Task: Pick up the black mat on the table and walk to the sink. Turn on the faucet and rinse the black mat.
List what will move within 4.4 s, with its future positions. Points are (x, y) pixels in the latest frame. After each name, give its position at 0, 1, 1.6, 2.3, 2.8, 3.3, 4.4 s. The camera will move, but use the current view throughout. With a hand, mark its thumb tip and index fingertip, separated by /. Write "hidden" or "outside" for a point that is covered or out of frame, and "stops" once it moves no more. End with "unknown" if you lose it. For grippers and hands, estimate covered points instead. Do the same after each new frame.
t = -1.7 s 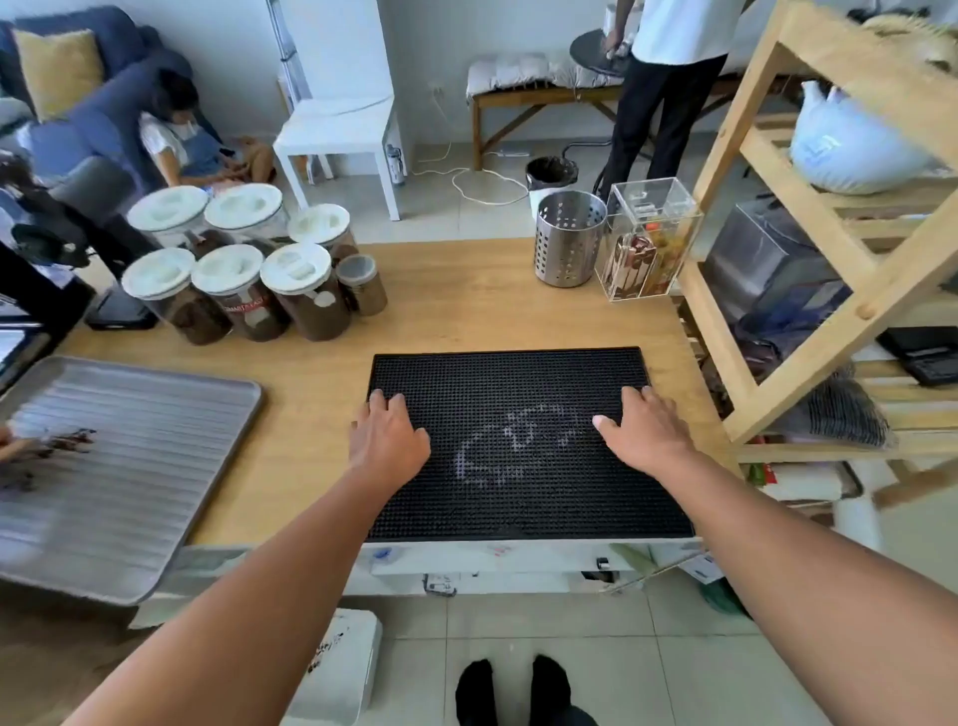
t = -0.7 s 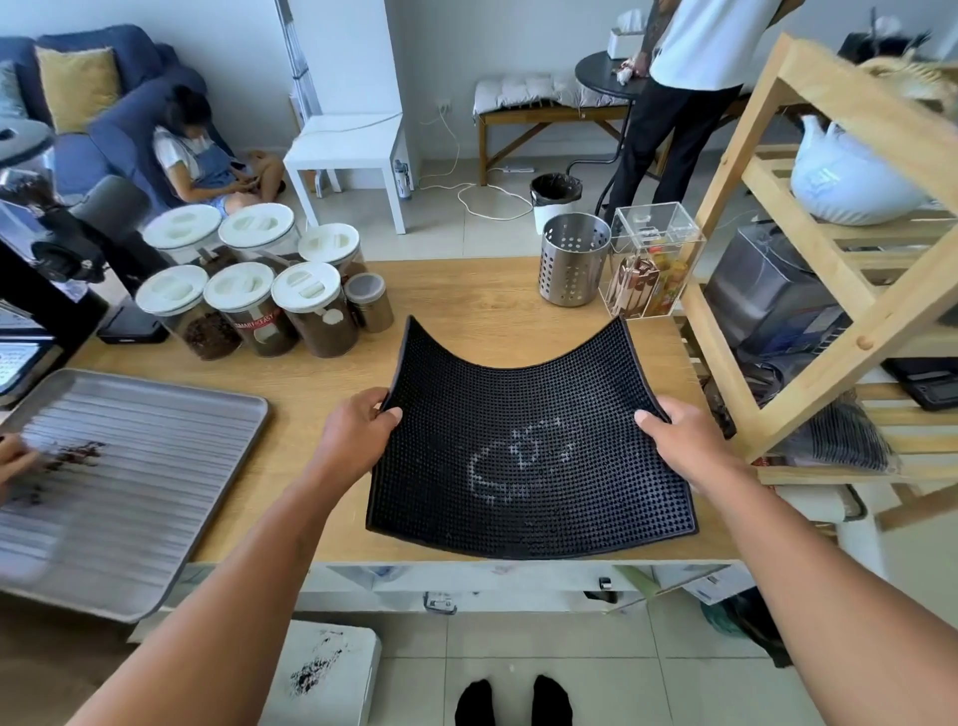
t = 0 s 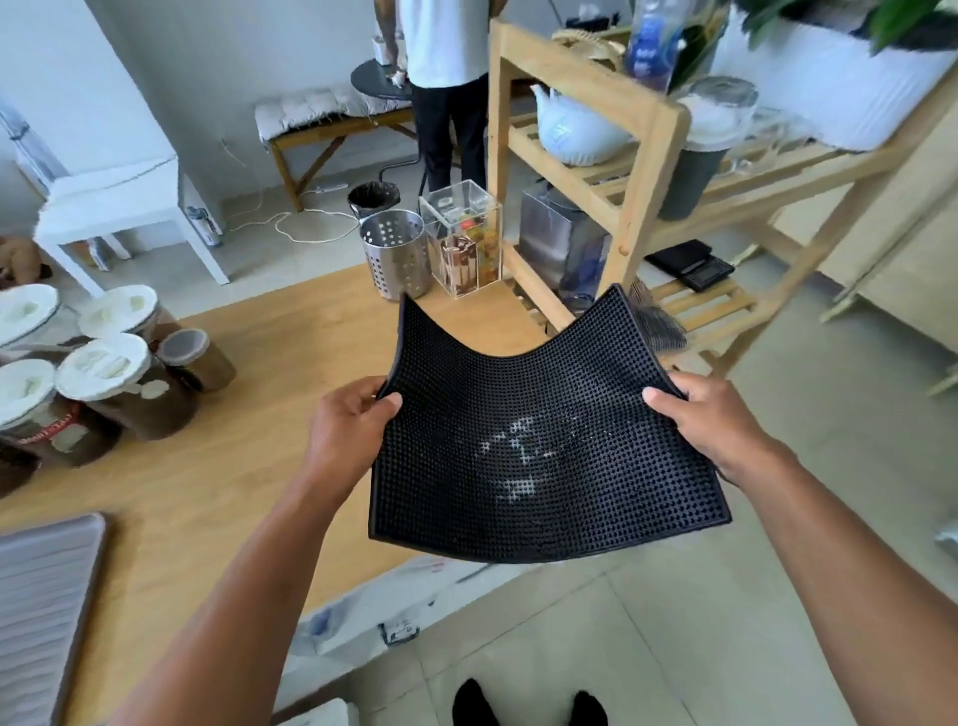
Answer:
black rubber mat: (531, 454) outside outside outside hidden hidden outside
left hand: (401, 399)/(417, 389) outside outside outside unknown
right hand: (654, 392)/(642, 393) outside unknown

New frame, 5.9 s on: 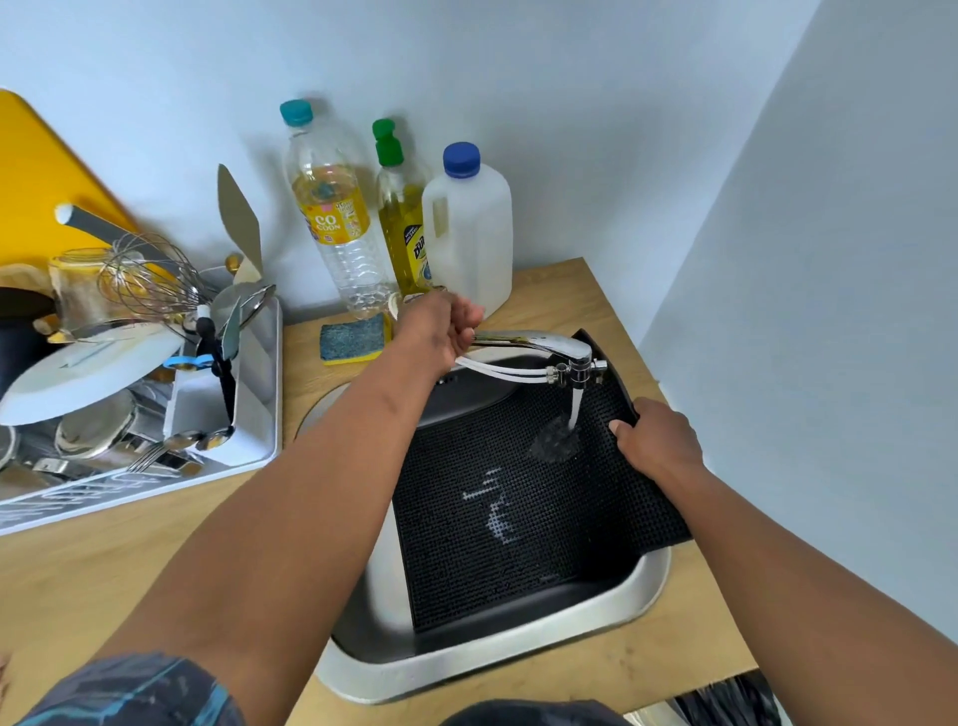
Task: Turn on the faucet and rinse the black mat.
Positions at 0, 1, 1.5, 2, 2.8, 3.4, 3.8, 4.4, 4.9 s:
small black cleaning brush: (220, 367) (220, 367) (210, 363) (216, 359) (211, 367) (398, 464) (553, 483) (538, 484) (505, 496)
left hand: (458, 315)/(470, 307) (197, 369)/(180, 372) (205, 378)/(206, 381) (228, 365)/(211, 368) (209, 367)/(203, 367) (389, 408)/(392, 420) (554, 460)/(556, 464) (534, 498)/(529, 506) (508, 491)/(507, 508)
right hand: (617, 420)/(627, 426) (600, 434)/(619, 440) (600, 436)/(617, 443) (599, 435)/(617, 440) (600, 433)/(617, 436) (601, 429)/(613, 425) (602, 427)/(612, 431) (605, 423)/(615, 433) (627, 420)/(628, 435)

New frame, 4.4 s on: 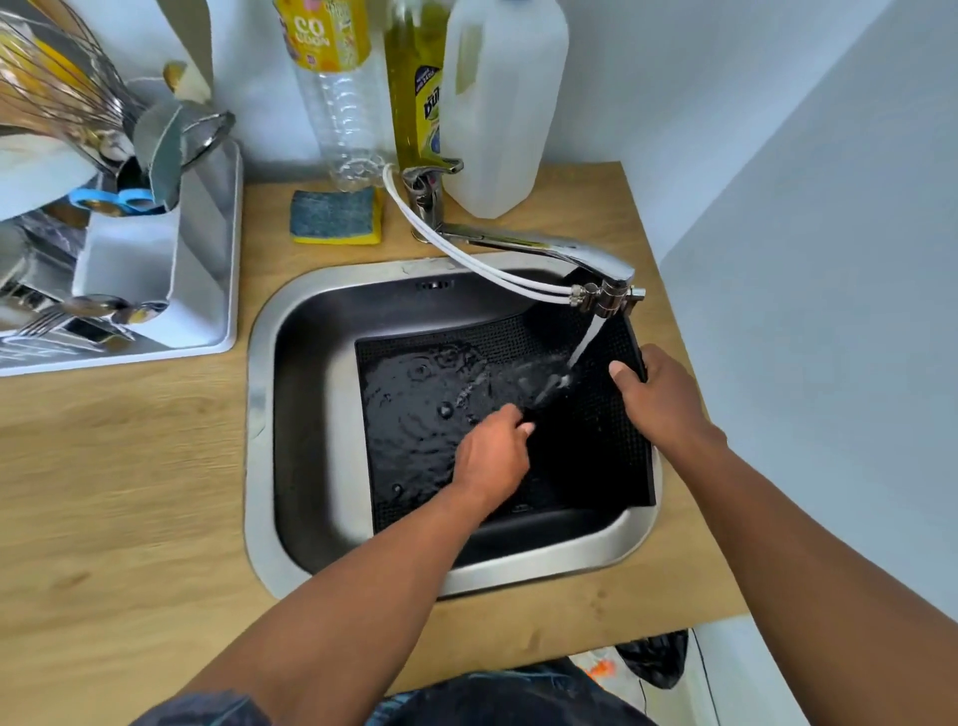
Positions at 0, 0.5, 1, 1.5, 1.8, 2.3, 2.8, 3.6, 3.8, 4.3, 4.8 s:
black rubber mat: (516, 419) (524, 417) (560, 423) (565, 420) (570, 421) (569, 418) (583, 412) (599, 407) (609, 421) (608, 417) (609, 443)
small black cleaning brush: (527, 415) (489, 422) (483, 413) (567, 398) (497, 409) (536, 410) (495, 423) (538, 412) (538, 415) (534, 412) (560, 406)
left hand: (521, 428)/(513, 436) (494, 418)/(490, 435) (489, 416)/(484, 437) (555, 412)/(546, 429) (502, 417)/(496, 436) (534, 422)/(532, 441) (492, 432)/(491, 453) (535, 422)/(541, 444) (538, 425)/(539, 446) (532, 417)/(530, 442) (557, 419)/(548, 444)
right hand: (617, 361)/(624, 373) (645, 362)/(642, 378) (686, 359)/(679, 385) (680, 357)/(681, 386) (699, 365)/(698, 390) (668, 342)/(694, 275) (695, 303)/(716, 294) (681, 318)/(694, 323) (658, 376)/(671, 353) (648, 310)/(644, 328) (648, 353)/(643, 368)

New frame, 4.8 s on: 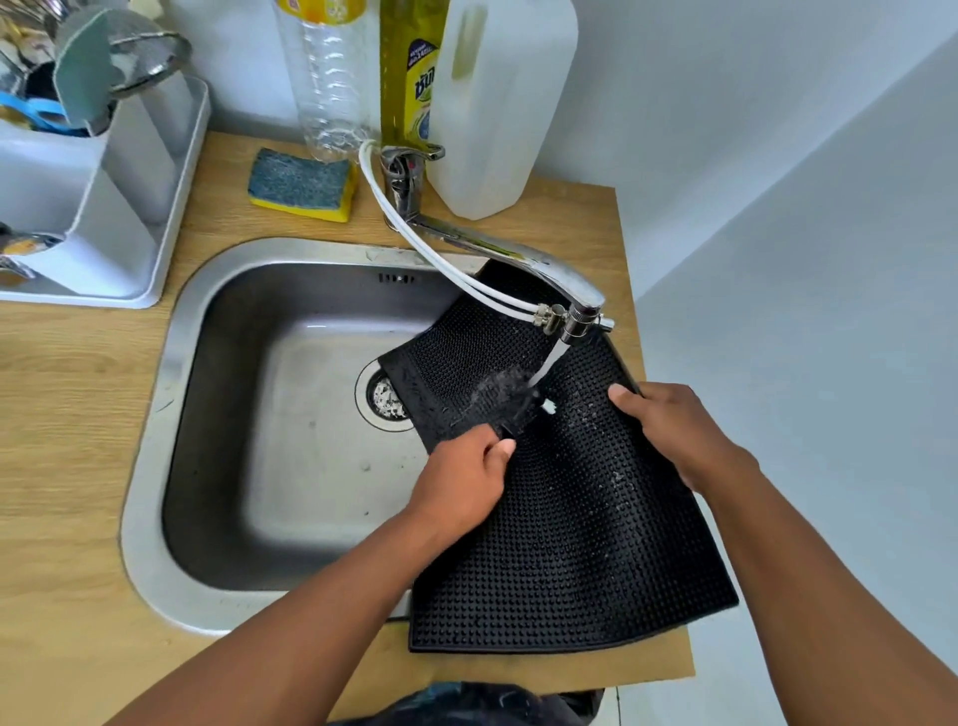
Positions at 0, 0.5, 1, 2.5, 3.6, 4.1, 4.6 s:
black rubber mat: (554, 476) (552, 469) (543, 480) (534, 495) (527, 506) (523, 504) (517, 511)
small black cleaning brush: (509, 428) (458, 421) (465, 466) (482, 416) (489, 415) (446, 403) (483, 396)
left hand: (504, 442)/(490, 467) (470, 424)/(462, 445) (463, 466)/(452, 483) (467, 417)/(457, 438) (477, 427)/(470, 446) (456, 411)/(453, 432) (482, 407)/(473, 430)
right hand: (609, 388)/(601, 402) (610, 386)/(601, 401) (623, 407)/(608, 408) (613, 388)/(605, 398) (604, 401)/(604, 414) (582, 335)/(574, 336) (577, 391)/(571, 395)

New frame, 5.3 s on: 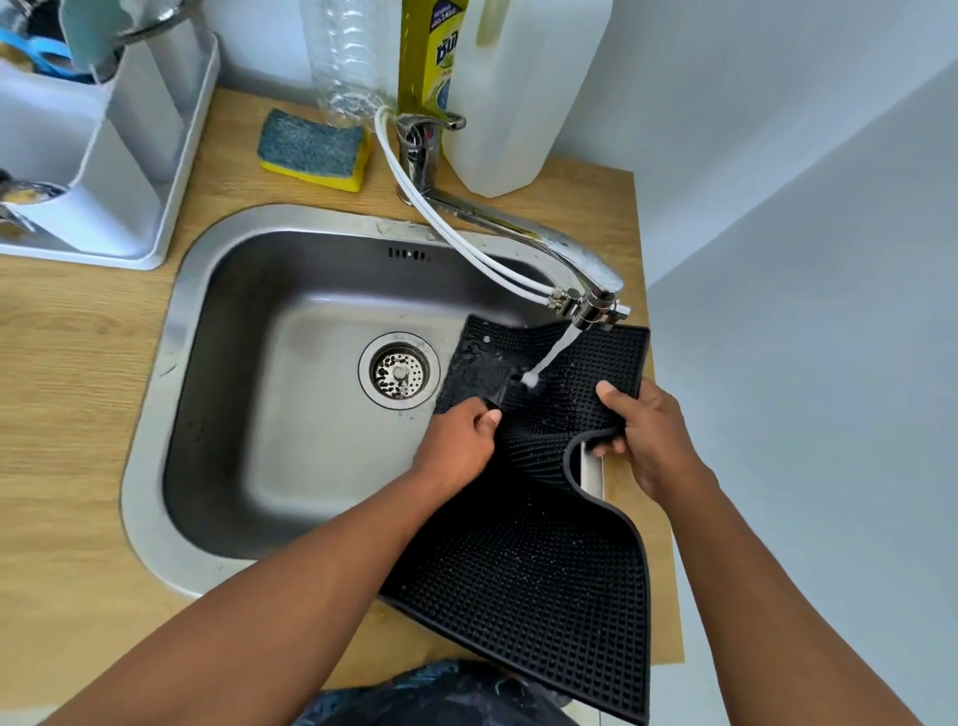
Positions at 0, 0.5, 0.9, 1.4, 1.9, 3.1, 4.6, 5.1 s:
black rubber mat: (524, 491) (524, 487) (519, 488) (505, 503) (539, 477) (551, 448) (544, 443) (537, 444)
small black cleaning brush: (498, 401) (518, 366) (480, 360) (461, 385) (472, 392) (516, 399) (442, 423) (414, 428)
left hand: (495, 408)/(487, 429) (515, 380)/(507, 399) (483, 367)/(479, 384) (466, 392)/(462, 404) (475, 397)/(473, 408) (515, 420)/(504, 436) (451, 447)/(435, 466) (417, 441)/(405, 463)
right hand: (598, 387)/(595, 388) (598, 386)/(596, 385) (597, 387)/(595, 386) (599, 421)/(590, 410) (665, 351)/(656, 350) (645, 372)/(642, 381) (627, 399)/(621, 417) (627, 399)/(620, 405)

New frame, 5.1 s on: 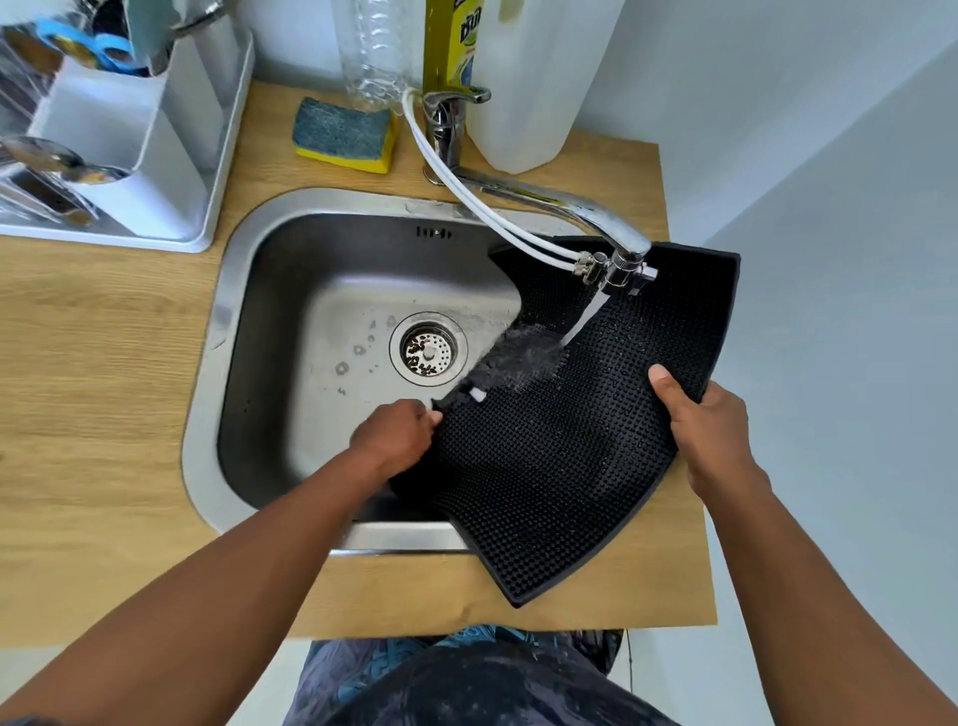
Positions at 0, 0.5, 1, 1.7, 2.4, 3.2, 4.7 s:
black rubber mat: (566, 412) (563, 412) (560, 407) (575, 428) (593, 412) (592, 419) (590, 421)
small black cleaning brush: (445, 401) (447, 428) (455, 422) (516, 381) (513, 367) (482, 381) (439, 384)
left hand: (448, 413)/(436, 434) (430, 434)/(419, 445) (448, 434)/(441, 449) (507, 395)/(497, 417) (512, 375)/(504, 398) (464, 384)/(453, 399) (411, 373)/(405, 382)
right hand: (655, 364)/(648, 371) (651, 364)/(648, 384) (661, 251)/(681, 226) (690, 401)/(708, 425) (734, 343)/(738, 383) (737, 343)/(734, 370) (736, 354)/(729, 380)

